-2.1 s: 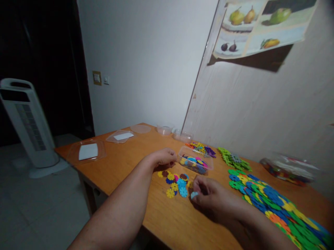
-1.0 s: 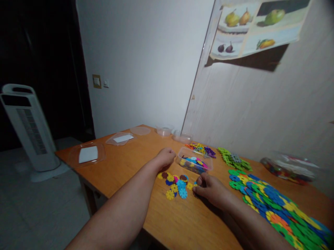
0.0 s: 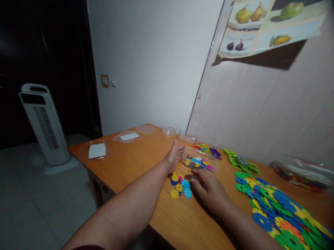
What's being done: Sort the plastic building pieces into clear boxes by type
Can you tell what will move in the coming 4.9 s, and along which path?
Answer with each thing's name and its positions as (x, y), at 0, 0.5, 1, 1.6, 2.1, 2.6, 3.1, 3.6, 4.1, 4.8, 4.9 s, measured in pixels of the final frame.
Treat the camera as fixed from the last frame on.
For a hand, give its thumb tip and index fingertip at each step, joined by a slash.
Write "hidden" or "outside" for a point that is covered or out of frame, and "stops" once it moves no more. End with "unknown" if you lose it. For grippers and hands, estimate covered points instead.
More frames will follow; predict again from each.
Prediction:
light blue flower disc: (186, 185) (186, 185) (186, 185) (186, 185) (186, 185) (186, 185) (186, 185) (189, 186) (201, 169) hidden hidden
light blue flower disc: hidden hidden hidden hidden hidden hidden hidden hidden (189, 186) (199, 169) hidden
brown flower disc: hidden hidden (196, 180) (198, 188) (200, 197) stops
right hand: (193, 180)/(191, 173) (193, 180)/(189, 181) (199, 179)/(194, 181) (195, 187)/(197, 187) (207, 166)/(207, 164) (188, 195)/(196, 196) (203, 168)/(207, 173) (190, 185)/(196, 191) (203, 171)/(204, 172) (199, 173)/(201, 168) (207, 165)/(210, 158)

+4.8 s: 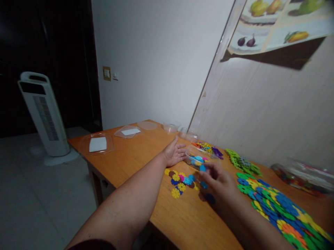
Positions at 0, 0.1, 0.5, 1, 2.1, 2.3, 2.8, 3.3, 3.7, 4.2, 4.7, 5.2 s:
light blue flower disc: (204, 185) (204, 185) (203, 184) (208, 169) hidden hidden hidden hidden hidden hidden hidden hidden
brown flower disc: (202, 197) (202, 197) (202, 197) (202, 197) (202, 197) (203, 196) (211, 165) hidden hidden hidden hidden hidden
left hand: (178, 138)/(187, 146) (178, 138)/(187, 146) (177, 137)/(187, 145) (178, 138)/(187, 145) (178, 137)/(187, 145) (177, 137)/(186, 145) (177, 137)/(186, 145) (177, 137)/(186, 145) (178, 137)/(187, 145) (169, 134)/(180, 140) (173, 134)/(183, 142) (173, 135)/(183, 143)
right hand: (202, 172)/(203, 167) (211, 164)/(214, 157) (204, 186)/(209, 187) (213, 166)/(216, 166) (216, 173)/(219, 174) (204, 199)/(208, 196) (212, 171)/(216, 171) (198, 191)/(200, 188) (216, 164)/(218, 164) (170, 190)/(167, 174) (182, 186)/(177, 180) (199, 179)/(197, 180)

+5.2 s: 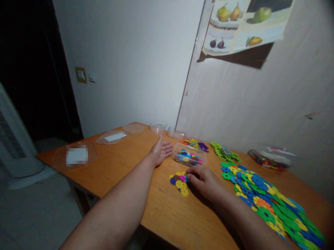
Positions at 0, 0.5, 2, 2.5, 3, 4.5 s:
pink flower disc: (183, 178) (184, 176) hidden (189, 183) stops
right hand: (188, 175)/(186, 176) (184, 176)/(187, 179) (196, 164)/(200, 168) (192, 177)/(195, 178) (192, 171)/(197, 171) (184, 187)/(187, 185)

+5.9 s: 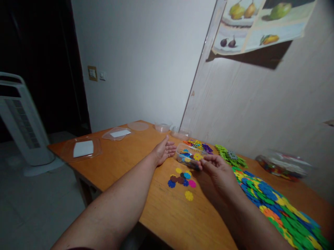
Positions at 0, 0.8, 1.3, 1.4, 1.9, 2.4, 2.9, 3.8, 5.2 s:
pink flower disc: (192, 183) (199, 164) hidden hidden hidden hidden hidden hidden hidden
light blue flower disc: (187, 176) (187, 176) (186, 176) (188, 178) (199, 155) hidden hidden hidden hidden
brown flower disc: (174, 178) (174, 178) (174, 178) (174, 178) (174, 178) (174, 178) (174, 178) (174, 178) (181, 169)
left hand: (167, 136)/(175, 144) (168, 137)/(175, 144) (168, 137)/(175, 145) (168, 137)/(175, 145) (169, 137)/(176, 145) (181, 147)/(180, 150) (182, 152)/(182, 150) stops
right hand: (200, 163)/(204, 163) (195, 167)/(199, 167) (190, 179)/(186, 175) (190, 180)/(189, 180) (204, 159)/(205, 158) (193, 186)/(197, 183) (191, 176)/(196, 179) (183, 182)/(185, 182) (185, 168)/(183, 171)

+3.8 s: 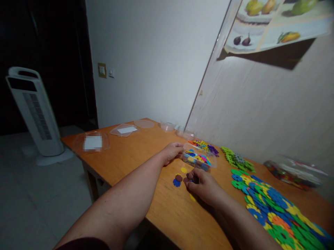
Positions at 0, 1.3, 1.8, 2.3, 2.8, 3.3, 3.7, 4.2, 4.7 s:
brown flower disc: (179, 178) (187, 169) hidden hidden hidden hidden hidden hidden hidden
black flower disc: (189, 176) (189, 176) (189, 176) (190, 176) (202, 160) hidden hidden hidden hidden
dark blue flower disc: (191, 184) (191, 184) (191, 184) (191, 184) (191, 184) (192, 185) (201, 154) hidden hidden
yellow flower disc: (193, 198) (193, 198) (193, 198) (193, 198) (193, 198) (193, 198) (193, 198) (195, 195) (198, 154)
right hand: (188, 182)/(190, 182) (191, 168)/(188, 170) (190, 177)/(194, 179) (189, 176)/(193, 176) (198, 164)/(200, 163) (193, 189)/(195, 185) (204, 163)/(208, 163) (199, 202)/(199, 193) (205, 161)/(208, 161)

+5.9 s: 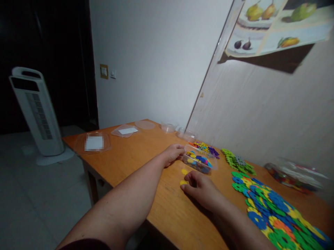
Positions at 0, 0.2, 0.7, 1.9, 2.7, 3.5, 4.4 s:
clear rectangular lid with white label: (94, 143) (94, 143) (94, 143) (94, 143) (94, 143) (93, 143) (152, 133)
left hand: (190, 153)/(189, 152) (190, 153)/(189, 152) (190, 154)/(189, 152) (187, 154)/(185, 150) (132, 146)/(131, 141) (112, 152)/(110, 148) (136, 120)/(133, 117)
right hand: (184, 185)/(187, 183) (184, 188)/(187, 185) (199, 164)/(200, 164) (203, 168)/(206, 163) (201, 173)/(200, 166) (227, 162)/(222, 167) (227, 162)/(221, 164)

